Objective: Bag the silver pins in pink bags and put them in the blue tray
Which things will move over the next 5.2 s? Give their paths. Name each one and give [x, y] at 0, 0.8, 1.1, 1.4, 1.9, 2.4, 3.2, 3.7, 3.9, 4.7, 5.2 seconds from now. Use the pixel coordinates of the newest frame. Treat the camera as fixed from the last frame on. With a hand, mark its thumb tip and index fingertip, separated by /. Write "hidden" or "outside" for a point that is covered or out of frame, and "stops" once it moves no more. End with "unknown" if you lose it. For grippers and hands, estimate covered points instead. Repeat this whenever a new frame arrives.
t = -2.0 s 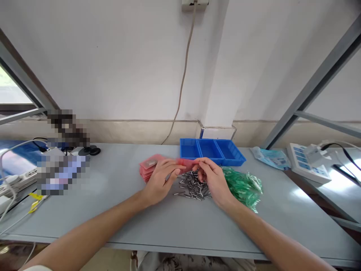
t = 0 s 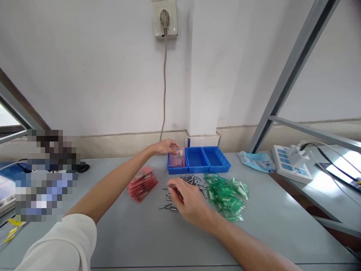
pink plastic bag: [142, 175] [142, 175] [142, 175] [141, 175] [139, 159] [165, 174] [165, 182] [164, 183] [164, 182] [165, 179] [169, 175]
left hand: [180, 155]/[180, 150] [180, 160]/[180, 153] [160, 159]/[156, 156] [147, 176]/[144, 172] [138, 153]/[143, 153] [162, 170]/[169, 170] [164, 181]/[166, 178] [166, 181]/[166, 183] [165, 181]/[166, 182] [158, 177]/[160, 166] [162, 179]/[166, 180]
right hand: [173, 190]/[168, 189] [172, 191]/[167, 189] [171, 191]/[167, 189] [170, 192]/[166, 191] [171, 188]/[168, 186] [173, 176]/[174, 180] [172, 177]/[174, 181] [171, 177]/[173, 181] [170, 179]/[171, 183] [171, 178]/[171, 180] [180, 169]/[177, 174]

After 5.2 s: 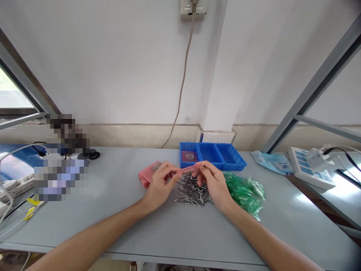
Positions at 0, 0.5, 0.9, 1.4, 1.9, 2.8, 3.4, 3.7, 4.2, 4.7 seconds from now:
pink plastic bag: [188, 169] [186, 172] [190, 184] [193, 191] [193, 187] [188, 172] [193, 184] [195, 187] [189, 184] [180, 178]
left hand: [180, 174]/[183, 174] [178, 170]/[178, 164] [183, 178]/[185, 171] [180, 189]/[194, 188] [181, 187]/[188, 179] [184, 182]/[186, 167] [182, 188]/[191, 184] [178, 193]/[192, 183] [180, 181]/[184, 175] [176, 168]/[172, 159]
right hand: [199, 164]/[195, 169] [195, 167]/[196, 170] [192, 170]/[194, 168] [194, 167]/[199, 163] [189, 176]/[192, 167] [196, 170]/[193, 171] [195, 169]/[200, 161] [192, 170]/[195, 169] [194, 170]/[190, 171] [189, 179]/[193, 159]

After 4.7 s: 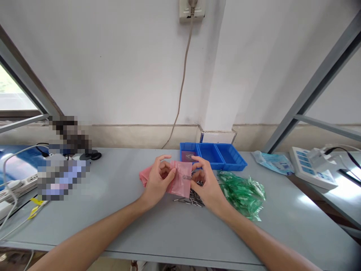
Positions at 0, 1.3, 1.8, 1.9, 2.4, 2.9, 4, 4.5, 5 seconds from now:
pink plastic bag: [180, 178] [188, 167] [184, 169] [184, 171] [187, 179] [187, 167] [189, 156] [198, 151] [193, 154]
left hand: [175, 168]/[172, 159] [179, 177]/[186, 172] [177, 172]/[180, 170] [177, 171]/[179, 170] [174, 174]/[185, 169] [180, 173]/[178, 179] [183, 180]/[186, 162] [184, 181]/[187, 167] [186, 186]/[189, 174]
right hand: [188, 179]/[192, 159] [196, 166]/[197, 171] [190, 173]/[190, 172] [190, 173]/[190, 174] [192, 169]/[194, 167] [191, 173]/[190, 171] [195, 168]/[193, 165] [201, 161]/[199, 156] [194, 161]/[193, 158]

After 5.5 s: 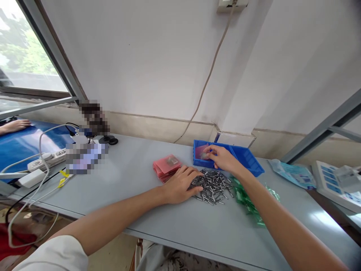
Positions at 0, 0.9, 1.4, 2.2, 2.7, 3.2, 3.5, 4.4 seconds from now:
left hand: [203, 190]/[206, 176] [203, 189]/[203, 178] [202, 187]/[201, 180] [207, 207]/[207, 178] [207, 205]/[208, 176] stops
right hand: [206, 154]/[203, 153] [205, 176]/[202, 176] [208, 173]/[204, 173] [218, 164]/[212, 164] [217, 162]/[213, 166] [219, 163]/[213, 163] [216, 162]/[211, 163] [218, 160]/[212, 163]

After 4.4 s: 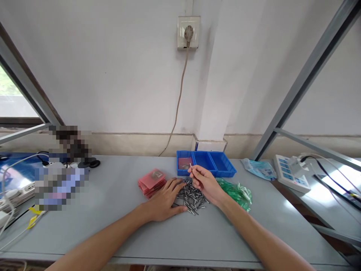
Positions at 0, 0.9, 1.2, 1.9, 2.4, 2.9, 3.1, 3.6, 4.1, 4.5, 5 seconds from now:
silver pin: [191, 167] [189, 167] [189, 167] [198, 165] [192, 166] [192, 172] [195, 169] [192, 175] [198, 168] [196, 173] [191, 178]
right hand: [193, 168]/[189, 171] [192, 169]/[190, 171] [191, 169]/[187, 173] [198, 166]/[198, 167] [193, 170]/[194, 171] [194, 174]/[194, 177] [198, 171]/[194, 175] [196, 175]/[196, 177] [200, 170]/[197, 174] [196, 174]/[196, 176] [194, 178]/[194, 180]

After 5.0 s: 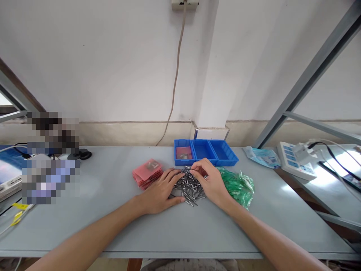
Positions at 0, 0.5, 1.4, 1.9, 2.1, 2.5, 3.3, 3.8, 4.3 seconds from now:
pink plastic bag: [147, 169] [147, 169] [147, 169] [147, 169] [147, 169] [147, 169] [149, 168] [160, 166] [177, 182]
silver pin: [189, 169] [195, 160] [198, 159] [203, 155] [203, 155] [203, 158] [191, 170] [187, 170] hidden
right hand: [192, 169]/[192, 171] [198, 163]/[195, 167] [200, 158]/[203, 170] [203, 156]/[203, 163] [204, 155]/[204, 162] [205, 155]/[202, 161] [193, 169]/[193, 174] [190, 172]/[190, 174] [188, 173]/[190, 174]

